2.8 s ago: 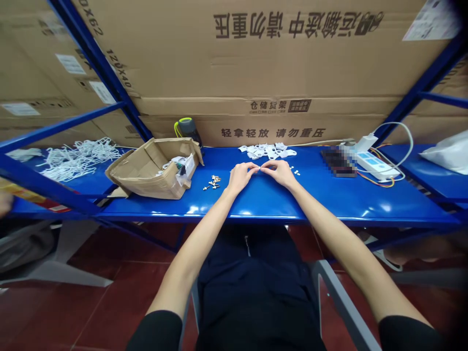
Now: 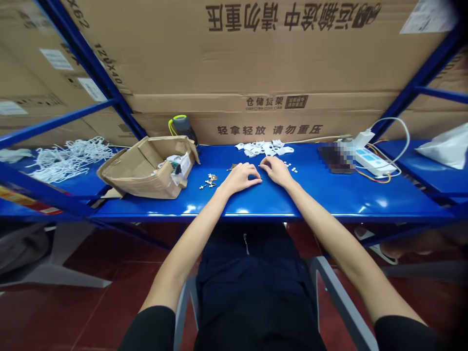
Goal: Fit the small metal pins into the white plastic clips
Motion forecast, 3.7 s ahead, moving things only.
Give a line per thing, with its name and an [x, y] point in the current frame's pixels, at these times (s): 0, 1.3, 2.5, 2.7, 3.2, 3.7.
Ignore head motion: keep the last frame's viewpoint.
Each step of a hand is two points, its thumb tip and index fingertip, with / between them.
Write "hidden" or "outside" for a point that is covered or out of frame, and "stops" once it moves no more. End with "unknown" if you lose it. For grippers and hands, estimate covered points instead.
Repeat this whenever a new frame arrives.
small copper-colored metal pin: hidden [258, 175] [255, 166] stops
left hand: [262, 180]/[259, 181] [257, 176]/[258, 175] [254, 167]/[254, 167] [251, 163]/[251, 165] stops
right hand: [262, 165]/[260, 167] [262, 166]/[261, 168] [258, 166]/[256, 167] [267, 160]/[263, 159] [283, 159]/[283, 162] [259, 160]/[260, 164]

